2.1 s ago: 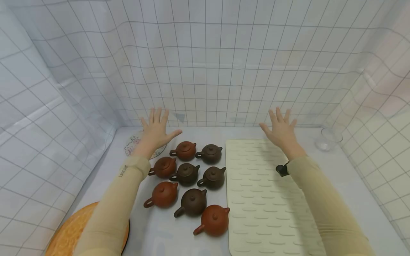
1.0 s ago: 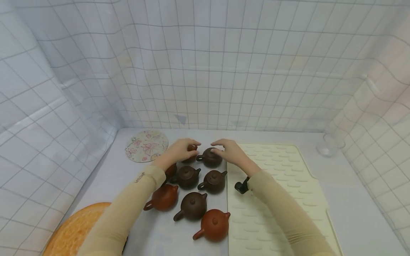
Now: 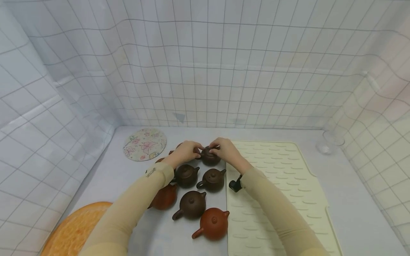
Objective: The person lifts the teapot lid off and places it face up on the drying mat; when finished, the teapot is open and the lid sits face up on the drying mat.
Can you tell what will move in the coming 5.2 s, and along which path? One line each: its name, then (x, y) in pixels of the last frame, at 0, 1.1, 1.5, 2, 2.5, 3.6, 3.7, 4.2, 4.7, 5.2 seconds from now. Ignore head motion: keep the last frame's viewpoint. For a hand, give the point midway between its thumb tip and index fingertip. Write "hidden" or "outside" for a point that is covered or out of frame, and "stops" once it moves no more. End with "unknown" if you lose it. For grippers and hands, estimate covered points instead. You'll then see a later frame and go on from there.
small dark brown teapot lid: (211, 151) (251, 150) stops
dark brown teapot lid: (213, 176) (213, 176) (213, 176) (213, 176) (213, 176) (213, 174) (213, 174) (213, 174) (213, 174) (215, 168)
right hand: (203, 150) (248, 146) (247, 149) (249, 149) (251, 148) (204, 173) (203, 174) (204, 174) (205, 175) (211, 166)

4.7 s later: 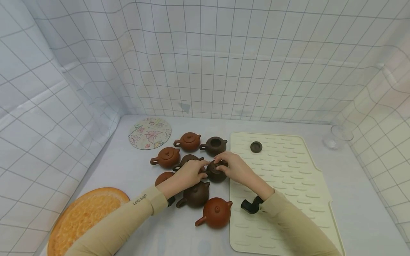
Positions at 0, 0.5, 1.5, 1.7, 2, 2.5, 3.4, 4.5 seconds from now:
dark brown teapot lid: (217, 166) (219, 160) (262, 158) (261, 163) stops
left hand: (203, 169) (203, 169) (203, 168) (203, 168) (203, 168) (203, 168) (197, 183) (200, 214)
right hand: (209, 166) (216, 158) (259, 153) (258, 156) (255, 158) (258, 158) (251, 163) (209, 210)

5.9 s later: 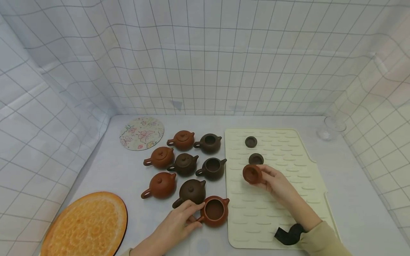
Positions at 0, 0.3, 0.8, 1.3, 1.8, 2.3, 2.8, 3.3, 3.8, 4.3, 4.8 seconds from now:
red clay teapot lid: (252, 174) (259, 173) (261, 180) (260, 182) stops
left hand: (197, 214) (197, 214) (197, 214) (197, 214) (198, 213) (187, 203) (173, 195) (175, 195) stops
right hand: (246, 169) (254, 167) (259, 171) (256, 174) (259, 173) (255, 163) (218, 166) (186, 183) (181, 188) stops

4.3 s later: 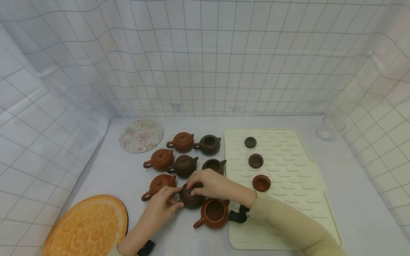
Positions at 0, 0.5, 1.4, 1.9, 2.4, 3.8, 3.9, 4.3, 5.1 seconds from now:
dark brown teapot lid: (191, 189) (191, 189) (248, 150) (272, 136) (271, 143) stops
left hand: (177, 197) (177, 197) (178, 198) (178, 198) (177, 197) (171, 185) (169, 179) (166, 161) (169, 161)
right hand: (183, 192) (183, 189) (243, 145) (270, 131) (269, 136) (262, 132) (254, 133) (212, 142) (178, 155)

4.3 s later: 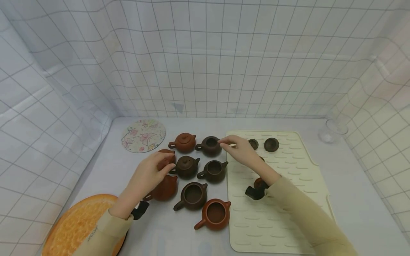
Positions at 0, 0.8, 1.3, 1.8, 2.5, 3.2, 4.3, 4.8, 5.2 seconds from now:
dark brown teapot lid: (186, 163) (186, 163) (185, 163) (184, 163) (190, 156) (257, 153) (277, 165) stops
right hand: (214, 143) (179, 155) (175, 162) (176, 163) (186, 154) (251, 149) (273, 157) stops

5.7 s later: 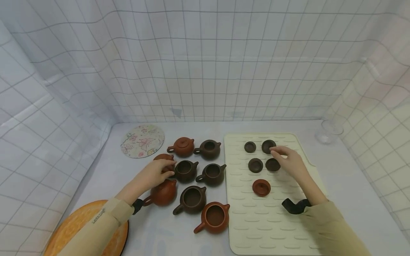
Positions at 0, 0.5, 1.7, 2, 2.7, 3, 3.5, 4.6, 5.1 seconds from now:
red clay teapot lid: (162, 188) (162, 188) (162, 187) (161, 187) (160, 188) (160, 188) (161, 185) (251, 168) (283, 178)
left hand: (169, 167) (157, 176) (147, 192) stops
right hand: (264, 150) (217, 156) (152, 183) (152, 185) (152, 188) (152, 187) (157, 178) (244, 162) (280, 172)

